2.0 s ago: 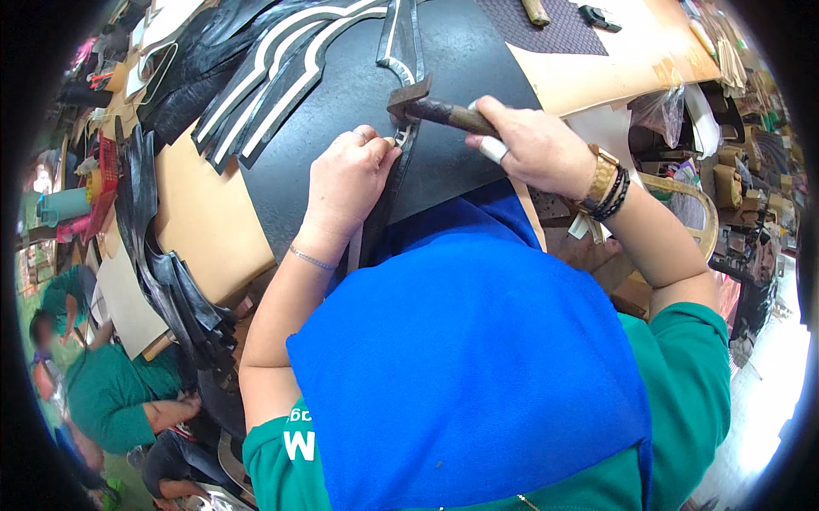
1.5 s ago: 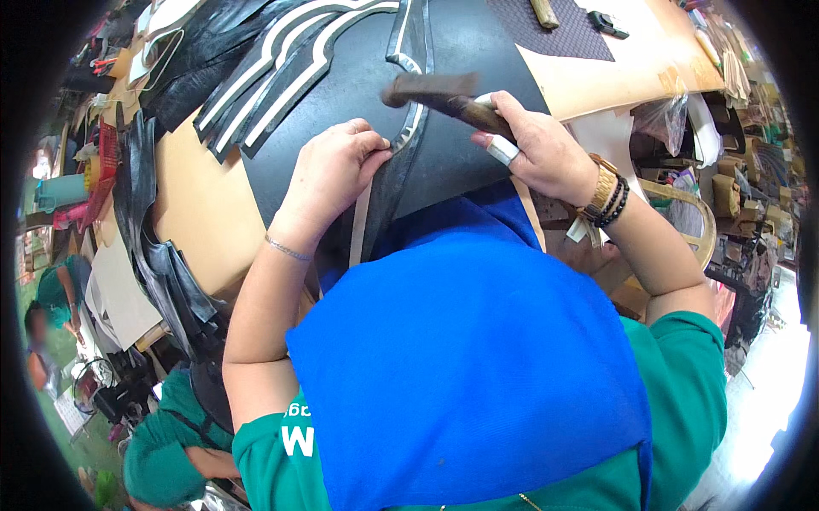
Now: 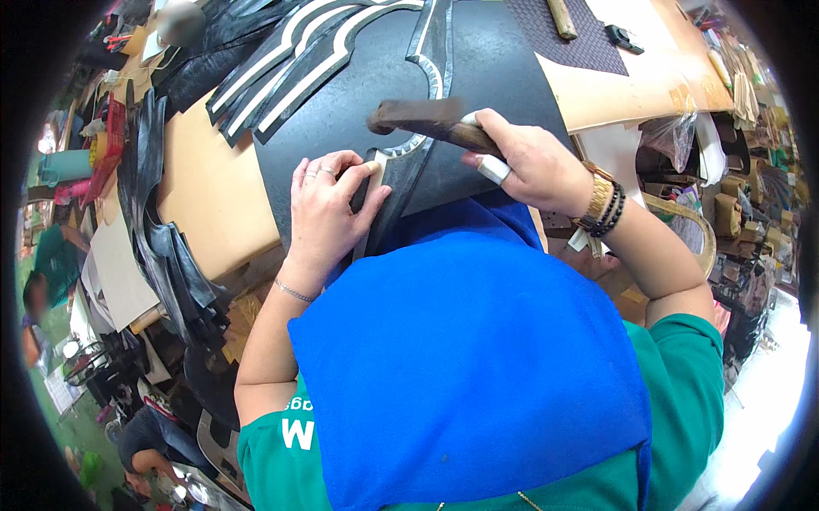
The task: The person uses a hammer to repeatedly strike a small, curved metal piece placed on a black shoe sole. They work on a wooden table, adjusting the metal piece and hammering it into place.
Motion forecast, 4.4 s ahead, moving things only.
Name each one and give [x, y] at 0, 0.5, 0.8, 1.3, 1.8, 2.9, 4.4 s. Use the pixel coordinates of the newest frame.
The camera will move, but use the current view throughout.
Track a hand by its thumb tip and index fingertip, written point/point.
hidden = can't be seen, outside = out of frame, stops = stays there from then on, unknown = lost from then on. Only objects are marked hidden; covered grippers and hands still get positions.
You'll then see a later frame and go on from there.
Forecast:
dark-handled cobbler's hammer: [458, 133] [459, 87] [461, 103] [440, 88] [427, 103] [421, 126] [544, 72]
black leather strip with white tape: [427, 141] [439, 101] [454, 60] [453, 70] [442, 81] [440, 86] [139, 210]
left hand: [383, 190]/[371, 167] [383, 135]/[363, 112] [382, 123]/[372, 104] [382, 126]/[380, 113] [358, 156]/[357, 134] [351, 366]/[257, 340] [132, 223]/[122, 217]
right hand: [466, 161]/[477, 137] [468, 122]/[480, 104] [472, 128]/[491, 117] [449, 102]/[465, 87] [443, 120]/[455, 103] [439, 145]/[457, 128] [544, 76]/[521, 80]

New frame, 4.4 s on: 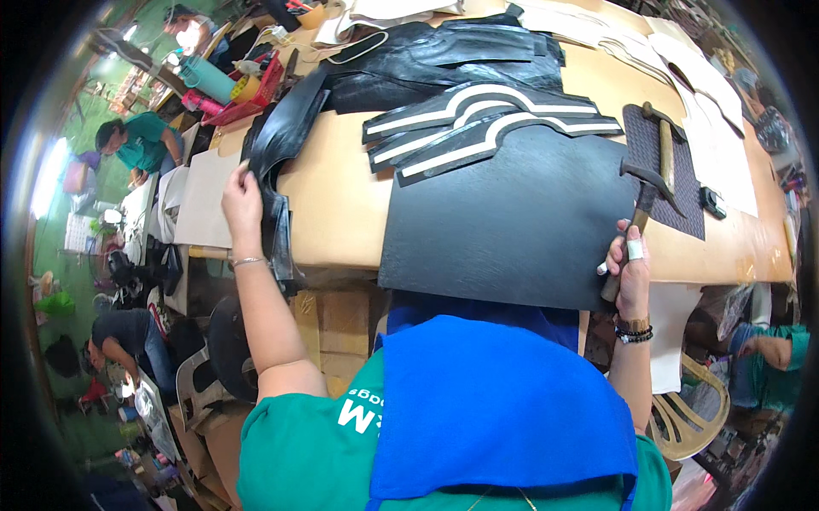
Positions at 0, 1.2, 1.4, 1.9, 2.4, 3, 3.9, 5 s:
dark-handled cobbler's hammer: [637, 222] [628, 222] [628, 222] [670, 233] [638, 258] [648, 255] [632, 244] [599, 245]
black leather strip with white tape: hidden [476, 55] [442, 72] [484, 206] [523, 229] [538, 241] [527, 249] [515, 254]
left hand: [253, 171]/[246, 160] [457, 76]/[446, 68] [441, 81]/[453, 76] [544, 280]/[559, 244] [572, 235]/[571, 199] [592, 226]/[589, 216] [566, 222]/[572, 218] outside
right hand: [635, 227]/[617, 224] [622, 222]/[610, 223] [619, 221]/[609, 222] [657, 241]/[657, 245] [632, 275]/[645, 275] [637, 273]/[652, 273] [625, 261]/[636, 254] [593, 263]/[607, 260]

